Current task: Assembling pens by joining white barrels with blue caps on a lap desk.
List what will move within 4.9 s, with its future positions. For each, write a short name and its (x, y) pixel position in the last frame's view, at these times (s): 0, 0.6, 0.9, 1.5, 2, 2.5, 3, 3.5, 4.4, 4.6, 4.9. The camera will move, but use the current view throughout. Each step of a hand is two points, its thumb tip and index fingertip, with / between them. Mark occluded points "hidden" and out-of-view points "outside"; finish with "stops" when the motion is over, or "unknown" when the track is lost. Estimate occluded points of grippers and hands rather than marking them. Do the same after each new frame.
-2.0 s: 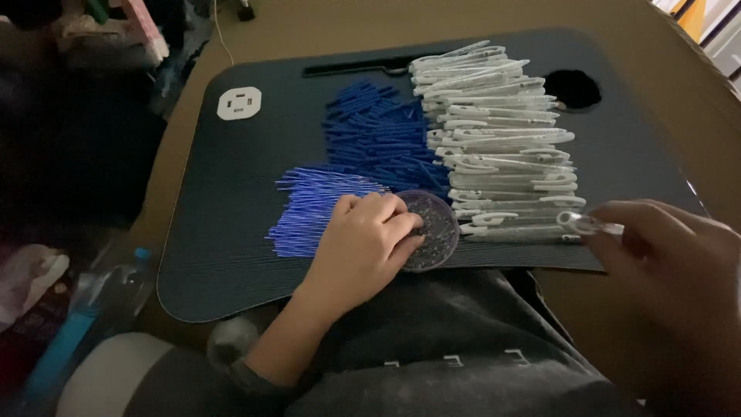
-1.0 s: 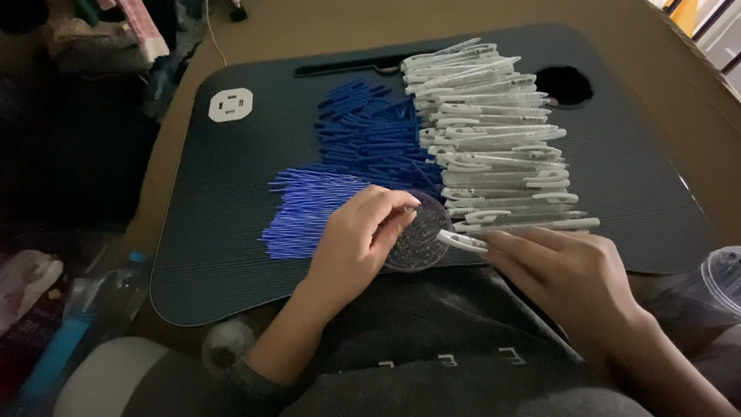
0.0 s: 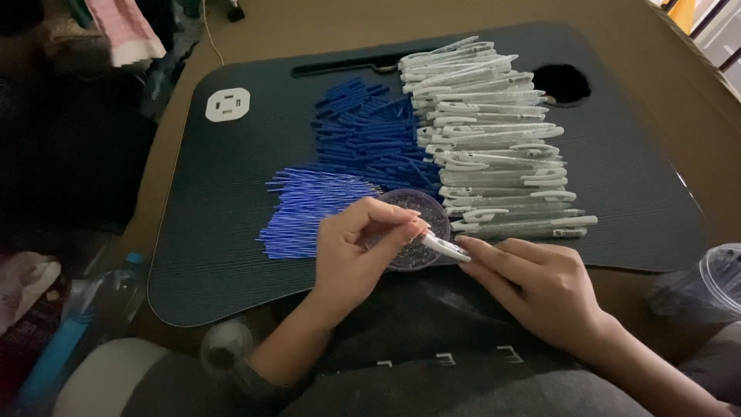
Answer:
white pen barrel: (467, 257) (554, 214) (570, 217) (560, 219) (556, 219) (541, 222) (488, 237) (478, 246) (511, 236) (507, 239) (497, 250)
dark blue pen cap: hidden hidden hidden hidden hidden hidden (317, 155) (350, 172) (415, 249) stops
thin blue ink refill: hidden hidden hidden hidden (334, 178) (325, 178) (372, 210) (390, 228) hidden hidden hidden
left hand: (416, 228)/(416, 218) (385, 184)/(392, 169) (374, 149)/(375, 139) (299, 152)/(314, 153) (294, 175)/(293, 177) (276, 174)/(277, 176) (319, 209)/(315, 203) (340, 228)/(341, 222) (380, 265)/(392, 257) stops
right hand: (470, 268)/(462, 240) (538, 225)/(514, 233) (544, 226)/(530, 226) (536, 227)/(518, 230) (532, 229)/(521, 231) (523, 230)/(512, 227) (491, 243)/(493, 234) (484, 250)/(478, 239) (513, 236)/(499, 223) (506, 243)/(497, 230) (496, 258)/(488, 240)

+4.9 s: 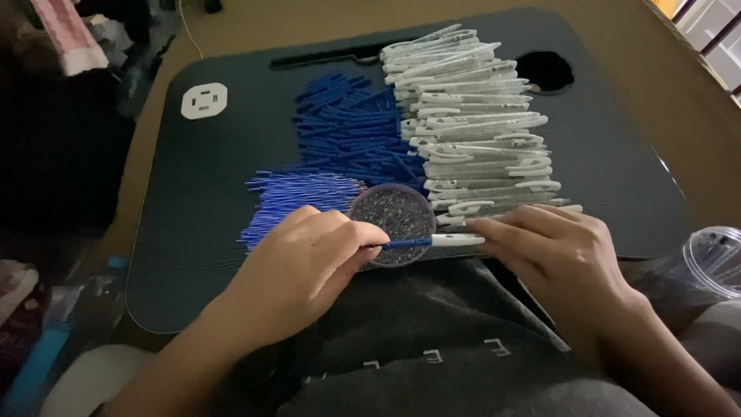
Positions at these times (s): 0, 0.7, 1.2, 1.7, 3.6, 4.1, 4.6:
white pen barrel: (483, 240) (470, 267) (463, 268) (457, 275) hidden hidden hidden
dark blue pen cap: (402, 243) (405, 268) hidden hidden hidden hidden hidden
clear plastic jar: (690, 271) (690, 271) (690, 271) (690, 271) hidden hidden (682, 284)
left hand: (368, 254)/(379, 245) (392, 271)/(395, 277) (403, 266)/(391, 272) (416, 258)/(395, 316) (280, 306)/(291, 261) (276, 307)/(286, 260) (288, 283)/(295, 248)
right hand: (482, 247)/(474, 230) (474, 265)/(472, 258) (468, 280)/(460, 260) (490, 275)/(473, 260) unknown

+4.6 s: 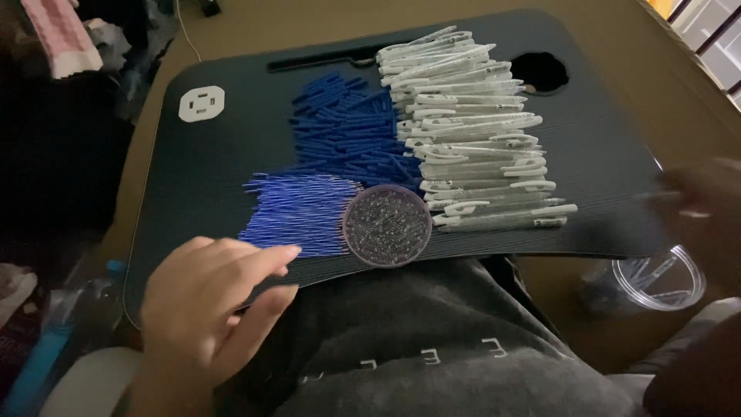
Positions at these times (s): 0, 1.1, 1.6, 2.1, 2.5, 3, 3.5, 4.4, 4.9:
white pen barrel: (508, 224) (520, 232) (572, 204) (502, 229) (487, 237) (484, 235) (482, 235) (458, 241) (453, 249)
small metal spring: hidden hidden hidden hidden (392, 212) (397, 223) (397, 227) hidden hidden
left hand: (287, 283)/(293, 249) (384, 222)/(385, 208) (382, 226)/(384, 218) (380, 231)/(381, 225) (375, 228)/(386, 208) (383, 234)/(389, 223) (383, 234)/(391, 226) (383, 238)/(393, 228) (385, 250)/(389, 237)
right hand: (624, 206)/(624, 196) (526, 232)/(529, 233) (550, 225)/(558, 206) (509, 250)/(496, 231) (502, 258)/(481, 235) (504, 248)/(481, 232) (505, 247)/(483, 237) (493, 252)/(470, 249) (473, 265)/(474, 253)

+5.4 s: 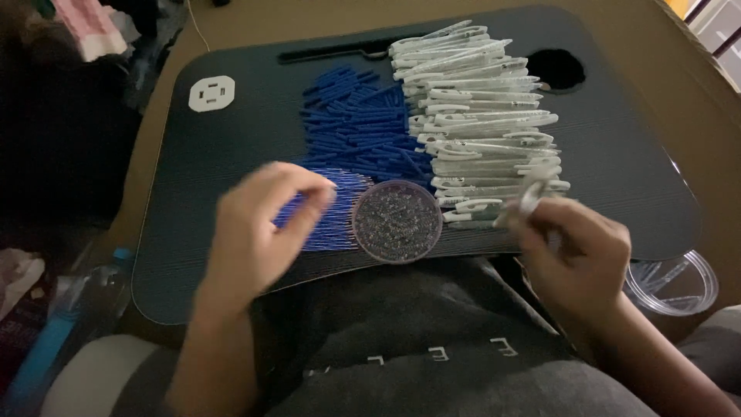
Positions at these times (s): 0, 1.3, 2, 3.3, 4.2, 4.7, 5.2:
white pen barrel: (527, 206) (481, 211) (481, 221) (529, 195) stops
thin blue ink refill: hidden (341, 201) (389, 224) hidden hidden hidden hidden
left hand: (326, 198)/(328, 189) (291, 222)/(297, 204) (366, 259)/(364, 182) (76, 338)/(78, 320) (108, 358)/(115, 303) unknown
right hand: (508, 221)/(516, 216) (487, 216)/(489, 212) (485, 224)/(487, 216) (507, 204)/(515, 194) (510, 208)/(516, 196) (508, 205)/(518, 192) (509, 205)/(514, 202)

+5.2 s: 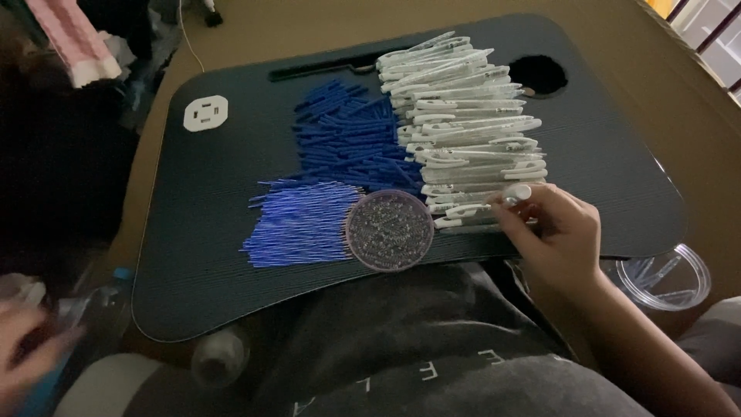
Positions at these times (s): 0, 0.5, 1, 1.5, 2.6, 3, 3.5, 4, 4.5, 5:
white pen barrel: (512, 198) (514, 206) (497, 203) (473, 248) (479, 247) (463, 268) (585, 210) hidden hidden hidden
white pen barrel: hidden hidden hidden hidden hidden hidden (495, 225) (495, 225) (495, 225) (505, 243)
dark blue pen cap: hidden hidden (321, 160) (390, 245) (386, 244) hidden hidden hidden hidden hidden
right hand: (494, 208)/(498, 205) (495, 212)/(498, 204) (500, 214)/(498, 207) (497, 253)/(487, 240) (500, 248)/(496, 244) (484, 276)/(482, 261) (627, 233)/(606, 235) unknown

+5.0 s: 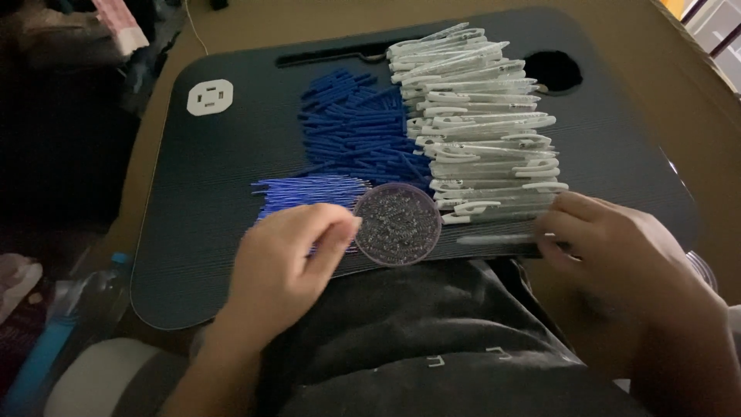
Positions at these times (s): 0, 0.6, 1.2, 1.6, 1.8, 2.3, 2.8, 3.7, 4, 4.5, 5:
white pen barrel: (521, 240) (556, 205) (468, 252) (466, 257) (467, 257) (517, 222) (536, 203) (527, 205) (524, 204) (504, 217) (488, 233)
thin blue ink refill: hidden hidden hidden hidden hidden hidden hidden hidden (308, 186) (326, 198) (381, 233)
left hand: (350, 229)/(352, 228) (418, 235)/(417, 228) (401, 226)/(403, 223) (408, 229)/(410, 226) (423, 244)/(430, 236) (326, 206)/(333, 166) (252, 186)/(255, 182) (257, 191)/(268, 157) (265, 195)/(268, 187) (276, 211)/(276, 190) (330, 247)/(336, 226)
right hand: (547, 238)/(554, 242) (541, 230)/(538, 203) (472, 262)/(471, 251) (468, 272)/(468, 256) (470, 269)/(470, 257) (507, 232)/(508, 228) (525, 211)/(534, 213) (518, 215)/(523, 214) (515, 216)/(521, 213) (498, 221)/(504, 220) (486, 238)/(483, 231)

